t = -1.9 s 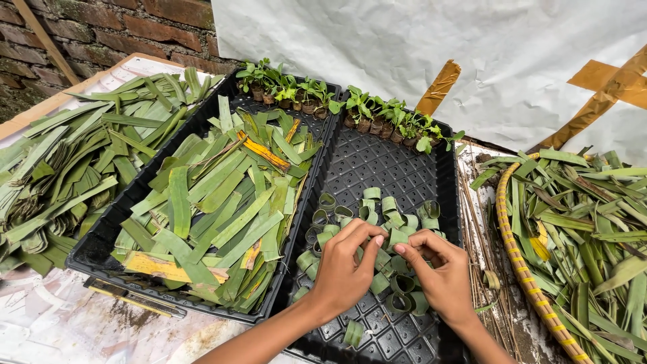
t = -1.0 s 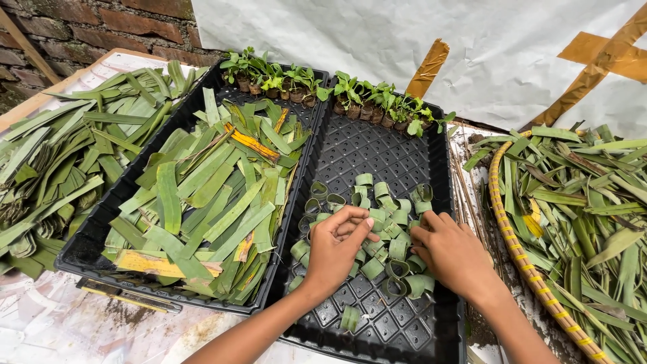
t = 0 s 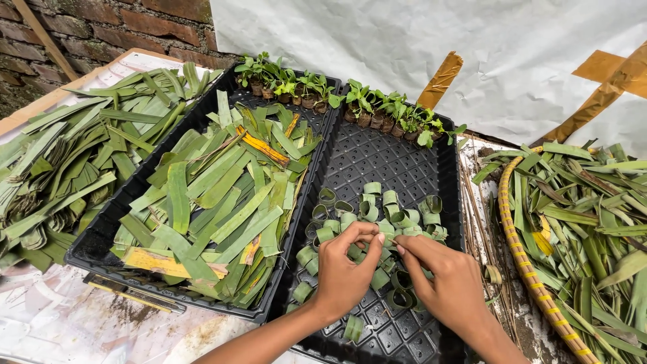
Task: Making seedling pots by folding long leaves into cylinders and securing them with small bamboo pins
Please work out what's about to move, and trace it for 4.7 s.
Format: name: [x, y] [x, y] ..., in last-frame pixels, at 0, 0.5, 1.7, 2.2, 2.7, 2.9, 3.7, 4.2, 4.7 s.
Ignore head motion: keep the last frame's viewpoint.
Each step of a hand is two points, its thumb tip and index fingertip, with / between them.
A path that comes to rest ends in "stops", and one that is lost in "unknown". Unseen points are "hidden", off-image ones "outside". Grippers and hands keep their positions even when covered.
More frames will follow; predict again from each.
green leaf strip for a ring pot: [385, 235] [410, 224] [411, 234] [410, 237] [407, 236] [409, 228] [407, 225] [402, 220] [402, 227]
thin bamboo pin: [392, 242] [412, 231] hidden hidden hidden hidden hidden [405, 226] [411, 230]
left hand: [381, 237]/[384, 235] [405, 229]/[408, 226] [404, 247]/[408, 242] [403, 250]/[410, 248] [398, 248]/[407, 246] [402, 239]/[406, 235] [401, 238]/[407, 233] [397, 225]/[402, 217] [396, 220]/[402, 225]
right hand: [403, 251]/[396, 244] [422, 243]/[416, 236] [418, 252]/[414, 249] [408, 251]/[412, 270] [419, 260]/[409, 263] [415, 247]/[412, 251] [424, 249]/[416, 237] [415, 240]/[408, 230] [420, 239]/[413, 236]

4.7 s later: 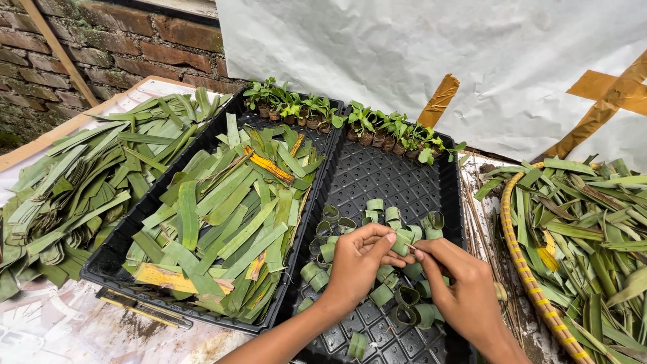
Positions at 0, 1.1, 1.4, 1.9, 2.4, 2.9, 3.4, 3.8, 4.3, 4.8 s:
left hand: [396, 236]/[401, 241] [391, 238]/[403, 234] [397, 243]/[406, 237] [406, 247]/[406, 241] [401, 251]/[397, 257] [404, 252]/[393, 268] [391, 232]/[396, 229] [385, 237]/[385, 232] [395, 247]/[393, 234] [395, 243]/[394, 231]
right hand: [419, 255]/[412, 252] [419, 256]/[411, 255] [414, 254]/[407, 254] [416, 253]/[407, 250] [409, 260]/[413, 270] [411, 259]/[415, 273] [413, 251]/[413, 232] [422, 246]/[412, 229] [394, 267]/[394, 227] [395, 258]/[396, 229]

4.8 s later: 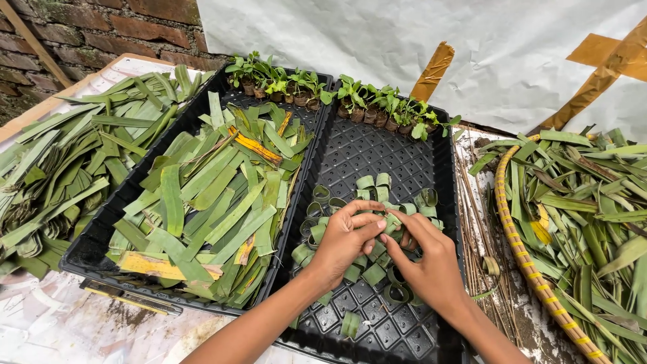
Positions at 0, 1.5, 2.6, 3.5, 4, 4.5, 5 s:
green leaf strip for a ring pot: hidden hidden [217, 216] [231, 204] [222, 190] [323, 245] [368, 274]
left hand: [386, 223]/[385, 210] [315, 227]/[330, 228] [195, 231]/[205, 214] [205, 236]/[207, 218] [205, 223]/[211, 203] [324, 253]/[327, 255] [375, 262]/[377, 251]
right hand: [387, 238]/[387, 208] [380, 238]/[383, 221] [241, 194]/[238, 184] [248, 193]/[242, 174] [256, 172]/[257, 172] [351, 212]/[353, 204] [391, 260]/[382, 254]

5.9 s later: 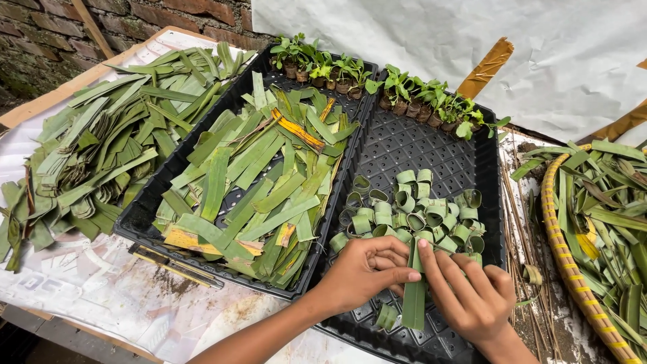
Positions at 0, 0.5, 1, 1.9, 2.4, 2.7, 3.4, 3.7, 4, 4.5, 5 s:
green leaf strip for a ring pot: [414, 283] [407, 258] [435, 234] [440, 228] [472, 219] [461, 219] [434, 215] [430, 214] [435, 215] [438, 218] [434, 223]
thin bamboo pin: hidden hidden hidden hidden hidden hidden hidden [442, 220] [435, 222] [433, 229] [432, 231]
left hand: [417, 277]/[417, 265] [405, 259]/[412, 251] [422, 222]/[430, 224] [424, 233]/[437, 227] [465, 232]/[459, 217] [450, 227]/[452, 220] [426, 217]/[427, 214] [424, 216]/[423, 215] [427, 219]/[428, 219] [434, 229]/[433, 225] [432, 232]/[434, 229]
right hand: [427, 262]/[423, 242] [416, 258]/[413, 237] [436, 237]/[438, 221] [439, 229]/[447, 243] [466, 217]/[467, 235] [459, 223]/[459, 239] [438, 245]/[440, 248] [454, 230]/[443, 242] [446, 230]/[439, 235] [444, 241]/[436, 236] [442, 244]/[437, 244]

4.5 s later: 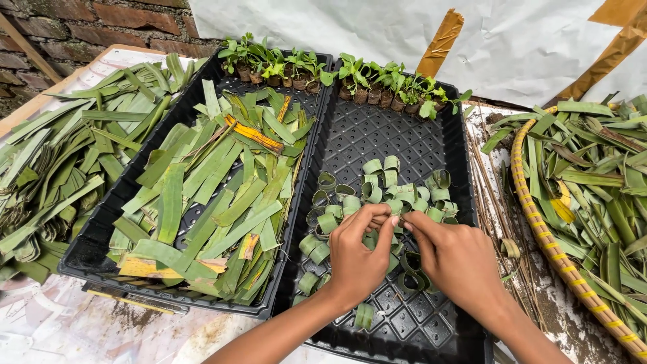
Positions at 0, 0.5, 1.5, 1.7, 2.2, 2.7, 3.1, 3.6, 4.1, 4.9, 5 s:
green leaf strip for a ring pot: [394, 208] [395, 213] [389, 223] [389, 225] [376, 215] [385, 214] [388, 217] [386, 216] [396, 214] stops
thin bamboo pin: [400, 218] [399, 221] [397, 226] [396, 228] [387, 220] [396, 219] [397, 220] [396, 218] [404, 217] hidden hidden
left hand: [395, 219]/[395, 216] [394, 223]/[396, 219] [384, 215]/[390, 223] [383, 218]/[388, 225] [369, 210]/[376, 214] [379, 208]/[387, 215] [381, 210]/[387, 219] [380, 210]/[386, 217] [387, 211]/[398, 212] [399, 216]/[403, 216] [398, 219]/[400, 223]
right hand: [412, 229]/[405, 225] [411, 233]/[407, 233] [408, 230]/[404, 238] [404, 232]/[402, 245] [397, 223]/[398, 222] [409, 225]/[408, 221] [412, 224]/[404, 225] [408, 226]/[407, 223] [411, 222]/[409, 227] [408, 221]/[402, 229] [407, 223]/[407, 236]

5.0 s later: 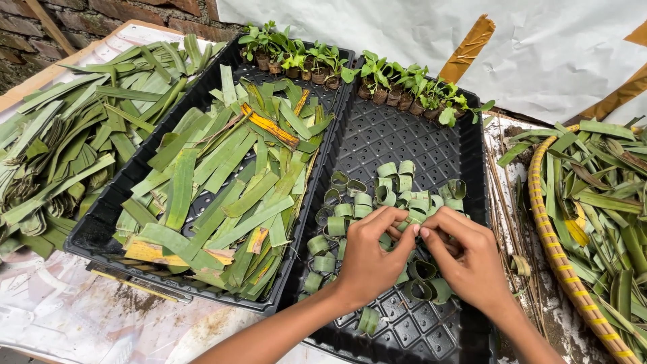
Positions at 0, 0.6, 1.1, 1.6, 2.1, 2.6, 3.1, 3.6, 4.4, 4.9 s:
green leaf strip for a ring pot: [414, 217] [412, 224] [409, 222] [416, 225] [410, 213] [414, 228] [400, 231] hidden hidden hidden
left hand: [414, 225]/[416, 230] [415, 231]/[410, 227] [407, 227]/[409, 229] [413, 222]/[420, 226] [402, 207]/[407, 218] [413, 223]/[416, 226] [388, 222]/[393, 232] [352, 230]/[360, 231] [243, 208]/[239, 188] [230, 207]/[230, 189]
right hand: [422, 230]/[420, 243] [419, 235]/[414, 244] [414, 231]/[415, 247] [427, 232]/[415, 243] [422, 228]/[424, 217] [424, 235]/[423, 242] [422, 237]/[420, 244] [418, 250]/[414, 241] [271, 197]/[261, 174] [243, 185]/[233, 170]

